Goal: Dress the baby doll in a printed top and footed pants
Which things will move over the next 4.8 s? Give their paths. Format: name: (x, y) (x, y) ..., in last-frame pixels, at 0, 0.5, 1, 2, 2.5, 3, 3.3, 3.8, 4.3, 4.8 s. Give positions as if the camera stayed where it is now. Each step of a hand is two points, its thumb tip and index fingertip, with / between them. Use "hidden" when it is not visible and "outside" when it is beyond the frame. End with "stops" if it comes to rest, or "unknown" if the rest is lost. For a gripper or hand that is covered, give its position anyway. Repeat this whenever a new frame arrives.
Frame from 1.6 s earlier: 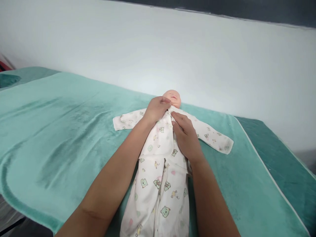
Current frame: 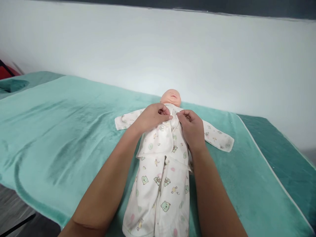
left hand: (173, 116)/(169, 116) (175, 111)/(173, 114) (176, 110)/(171, 112) (171, 124)/(171, 125) (171, 128)/(169, 128) (174, 125)/(171, 127) (175, 126)/(170, 127) (171, 131)/(171, 126) (165, 131)/(173, 125) (171, 129)/(170, 129)
right hand: (178, 114)/(178, 116) (178, 113)/(178, 114) (174, 120)/(168, 119) (171, 134)/(175, 133) (175, 128)/(179, 134) (173, 121)/(178, 132) (175, 119)/(177, 130) (174, 119)/(177, 130) (174, 119)/(177, 128) (185, 116)/(185, 124)

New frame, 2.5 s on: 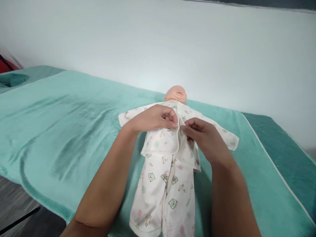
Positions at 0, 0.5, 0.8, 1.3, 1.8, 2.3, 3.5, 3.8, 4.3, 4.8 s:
left hand: (179, 126)/(176, 126) (182, 123)/(179, 124) (183, 124)/(177, 125) (178, 128)/(178, 124) (172, 128)/(180, 122) (180, 126)/(178, 127) (153, 113)/(156, 107) (129, 121)/(123, 109) (118, 117)/(123, 108) (119, 128)/(124, 116)
right hand: (182, 126)/(186, 132) (181, 118)/(185, 130) (183, 117)/(185, 128) (182, 117)/(185, 128) (182, 116)/(184, 126) (194, 113)/(193, 122) (192, 117)/(185, 117) (191, 124)/(190, 115) (226, 140)/(224, 135) (208, 147)/(210, 135)

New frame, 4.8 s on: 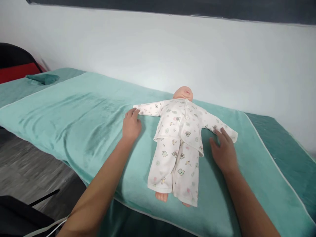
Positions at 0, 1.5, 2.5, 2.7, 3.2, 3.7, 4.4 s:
left hand: (136, 120)/(140, 110) (162, 196)/(164, 192) (160, 121)/(162, 123) (168, 121)/(168, 117) (168, 116)/(167, 112) (159, 127)/(162, 122) (155, 132)/(157, 133)
right hand: (212, 138)/(213, 129) (193, 207)/(193, 213) (201, 128)/(198, 131) (200, 125)/(191, 124) (201, 126)/(191, 122) (199, 144)/(195, 134) (200, 146)/(200, 147)

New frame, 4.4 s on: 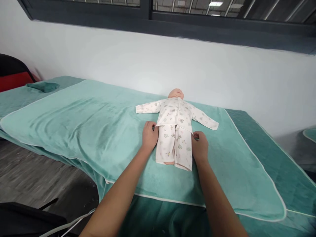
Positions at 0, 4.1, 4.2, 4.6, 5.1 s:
right hand: (191, 133)/(192, 135) (231, 161)/(238, 148) (226, 162)/(232, 148) (186, 115)/(187, 106) (182, 103)/(180, 100)

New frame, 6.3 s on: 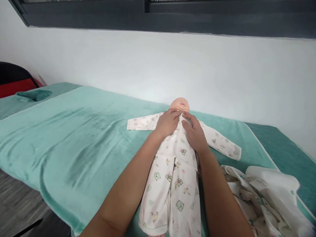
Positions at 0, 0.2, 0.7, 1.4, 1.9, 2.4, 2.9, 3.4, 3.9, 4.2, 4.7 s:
left hand: (177, 116)/(185, 112) (177, 116)/(185, 114) (177, 116)/(185, 116) (180, 118)/(182, 121) (180, 118)/(182, 121) (180, 119)/(181, 121) (179, 119)/(182, 120) (182, 120)/(186, 121) (182, 123)/(184, 122) (184, 122)/(184, 121) (182, 132)/(181, 134)
right hand: (184, 121)/(183, 117) (184, 121)/(183, 118) (186, 121)/(185, 118) (191, 123)/(184, 123) (189, 123)/(184, 118) (191, 123)/(184, 122) (191, 125)/(182, 122) (191, 124)/(186, 118) (188, 123)/(185, 122) (190, 122)/(188, 122) (193, 121)/(190, 119)

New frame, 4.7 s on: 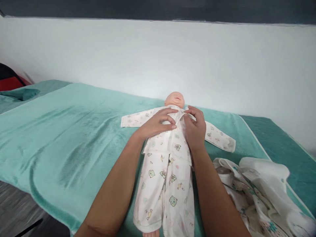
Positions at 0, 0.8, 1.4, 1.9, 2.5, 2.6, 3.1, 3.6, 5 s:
left hand: (176, 126)/(175, 128) (176, 128)/(172, 129) (175, 127)/(174, 129) (177, 130)/(180, 128) (176, 130)/(175, 128) (176, 129)/(175, 128) (174, 120)/(171, 120) (166, 113)/(164, 109) (158, 111)/(163, 110)
right hand: (187, 115)/(185, 113) (177, 120)/(176, 133) (176, 121)/(175, 133) (181, 117)/(181, 128) (174, 121)/(178, 111) (173, 123)/(178, 110) (177, 122)/(179, 111) (179, 121)/(181, 114) (190, 122)/(183, 110)

